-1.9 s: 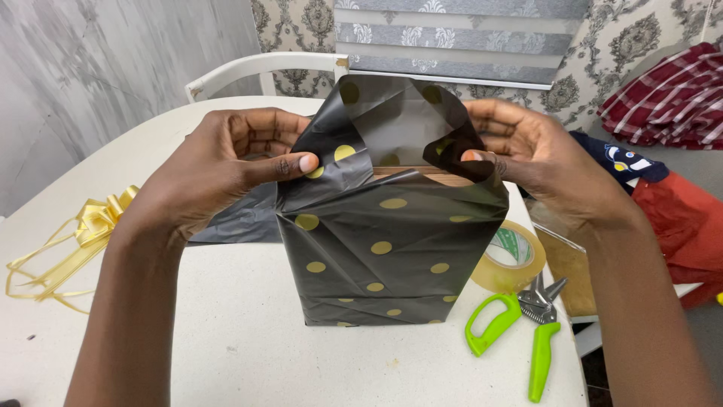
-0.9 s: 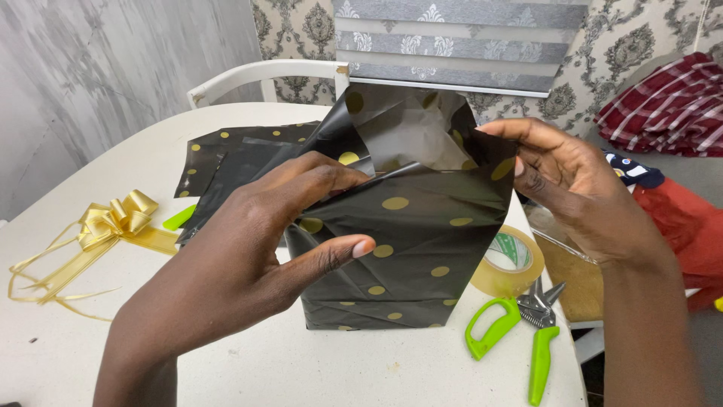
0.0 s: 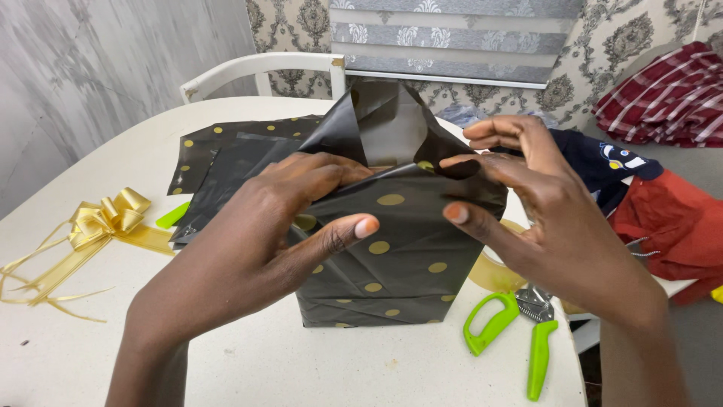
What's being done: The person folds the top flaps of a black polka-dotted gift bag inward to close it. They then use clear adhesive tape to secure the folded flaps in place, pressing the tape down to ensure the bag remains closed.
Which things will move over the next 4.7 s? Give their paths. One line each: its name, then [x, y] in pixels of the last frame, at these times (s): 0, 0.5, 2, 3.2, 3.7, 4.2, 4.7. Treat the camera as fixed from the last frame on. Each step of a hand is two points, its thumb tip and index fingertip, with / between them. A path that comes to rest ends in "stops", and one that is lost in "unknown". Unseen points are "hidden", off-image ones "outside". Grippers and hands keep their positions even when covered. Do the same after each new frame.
left hand: [377, 231]/[368, 184] [393, 235]/[389, 180] [351, 175]/[346, 157] [344, 176]/[345, 159] [323, 168]/[319, 155] [333, 171]/[329, 155] [344, 178]/[345, 157]
right hand: [446, 217]/[455, 166] [439, 235]/[445, 186] [523, 127]/[492, 73] [432, 179]/[416, 148] [505, 160]/[469, 140] [455, 160]/[414, 139] [440, 147]/[437, 147]

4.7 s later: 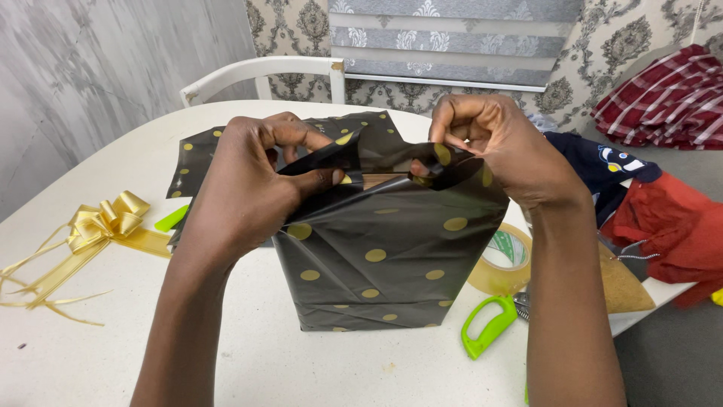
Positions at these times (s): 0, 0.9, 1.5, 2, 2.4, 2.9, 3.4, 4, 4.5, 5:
black gift bag with gold polka dots: [382, 234] [381, 242] [382, 244] [384, 243] [386, 248] [393, 250] [389, 251] [387, 243] stops
left hand: [341, 181]/[342, 160] [329, 205]/[329, 185] [337, 206]/[334, 192] [350, 195]/[345, 175] [433, 140]/[419, 132] [447, 191]/[468, 159] [429, 170]/[454, 168] [345, 225]/[330, 193] [346, 239]/[337, 202] [371, 186]/[353, 196]
right hand: [439, 149]/[435, 149] [472, 199]/[453, 179] [467, 196]/[453, 184] [470, 183]/[458, 171] [467, 189]/[455, 181] [466, 195]/[468, 195] [463, 193]/[462, 189] [471, 193]/[450, 188] [487, 246]/[457, 200] [458, 194]/[452, 186]

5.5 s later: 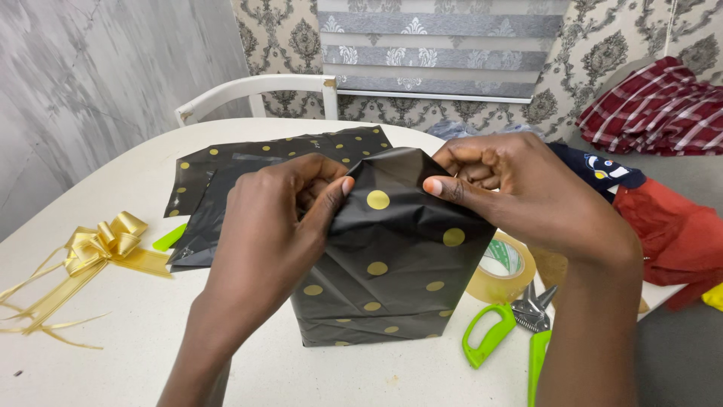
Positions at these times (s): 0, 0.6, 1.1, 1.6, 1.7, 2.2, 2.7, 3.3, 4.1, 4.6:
left hand: [344, 187]/[338, 187] [347, 187]/[338, 173] [363, 181]/[336, 202] [361, 179]/[339, 203] [359, 180]/[339, 198] [360, 183]/[343, 193] [359, 181]/[343, 191] [357, 183]/[343, 191] [383, 245]/[365, 178] [374, 242]/[360, 184]
right hand: [430, 193]/[438, 184] [416, 170]/[417, 155] [408, 171]/[409, 158] [413, 174]/[413, 164] [412, 171]/[411, 164] [431, 157]/[437, 161] [415, 163]/[437, 177] [413, 180]/[427, 181] [422, 166]/[434, 170] [393, 248]/[381, 197]

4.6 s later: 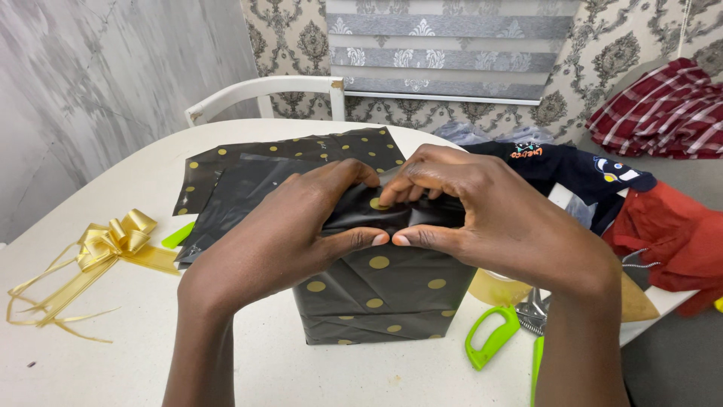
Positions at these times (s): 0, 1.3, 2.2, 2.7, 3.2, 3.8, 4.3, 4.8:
left hand: [380, 243]/[366, 184] [382, 247]/[368, 181] [393, 244]/[392, 208] [395, 242]/[392, 204] [393, 242]/[392, 205] [369, 244]/[358, 190] [369, 227]/[346, 178] [346, 201]/[334, 198]
right hand: [400, 249]/[387, 197] [414, 247]/[409, 207] [429, 243]/[432, 218] [415, 246]/[420, 215] [413, 243]/[423, 214] [454, 234]/[455, 198] [456, 205]/[468, 189] [435, 177]/[424, 172]

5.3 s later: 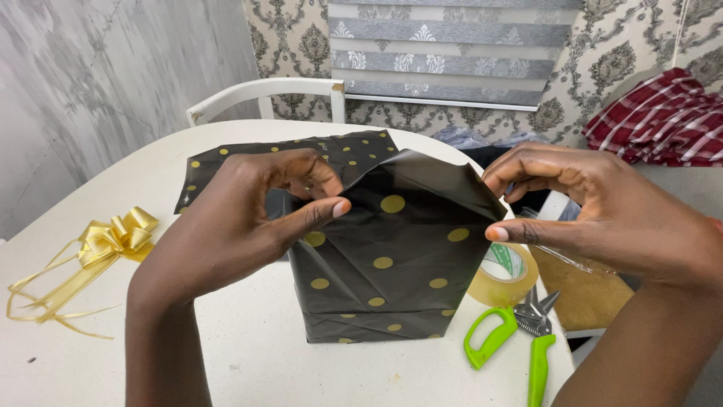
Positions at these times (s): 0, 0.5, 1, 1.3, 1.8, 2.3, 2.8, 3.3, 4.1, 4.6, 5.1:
left hand: [350, 212]/[336, 201] [358, 216]/[349, 210] [363, 214]/[353, 197] [362, 209]/[356, 194] [357, 211]/[348, 203] [362, 202]/[353, 193] [368, 165]/[354, 184] [383, 171]/[352, 173] [394, 221]/[363, 152] [363, 180]/[343, 154] [361, 181]/[344, 162]
right hand: [490, 240]/[478, 193] [478, 213]/[467, 200] [479, 213]/[473, 204] [484, 213]/[482, 203] [474, 205]/[476, 198] [468, 198]/[466, 184] [441, 171]/[452, 185] [429, 183]/[444, 183] [426, 171]/[431, 165] [424, 171]/[433, 171] [427, 169]/[436, 168]

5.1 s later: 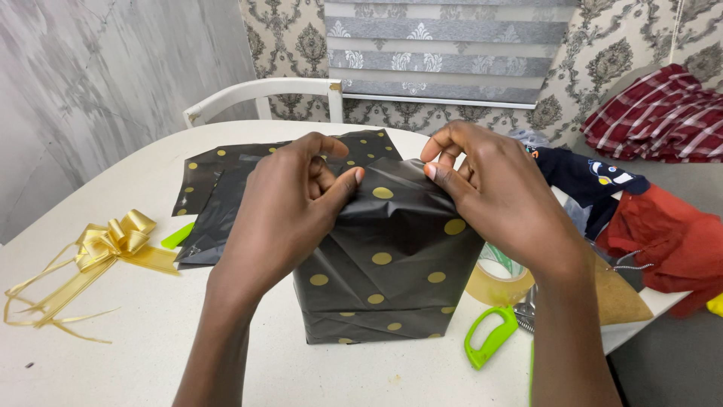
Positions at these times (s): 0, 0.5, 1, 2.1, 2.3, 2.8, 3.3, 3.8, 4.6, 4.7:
left hand: [357, 180]/[340, 160] [360, 180]/[339, 163] [386, 243]/[389, 205] [362, 250]/[364, 191] [351, 256]/[357, 187] [331, 239]/[324, 200] [322, 243]/[326, 209] [332, 220]/[337, 210] [338, 191]/[312, 236] [337, 191]/[317, 222]
right hand: [425, 167]/[434, 166] [429, 178]/[440, 167] [430, 178]/[437, 169] [484, 223]/[470, 191] [494, 216]/[487, 201] [489, 219]/[480, 199] [474, 213]/[467, 199] [463, 209]/[462, 200] [451, 178]/[460, 190] [449, 177]/[463, 194]

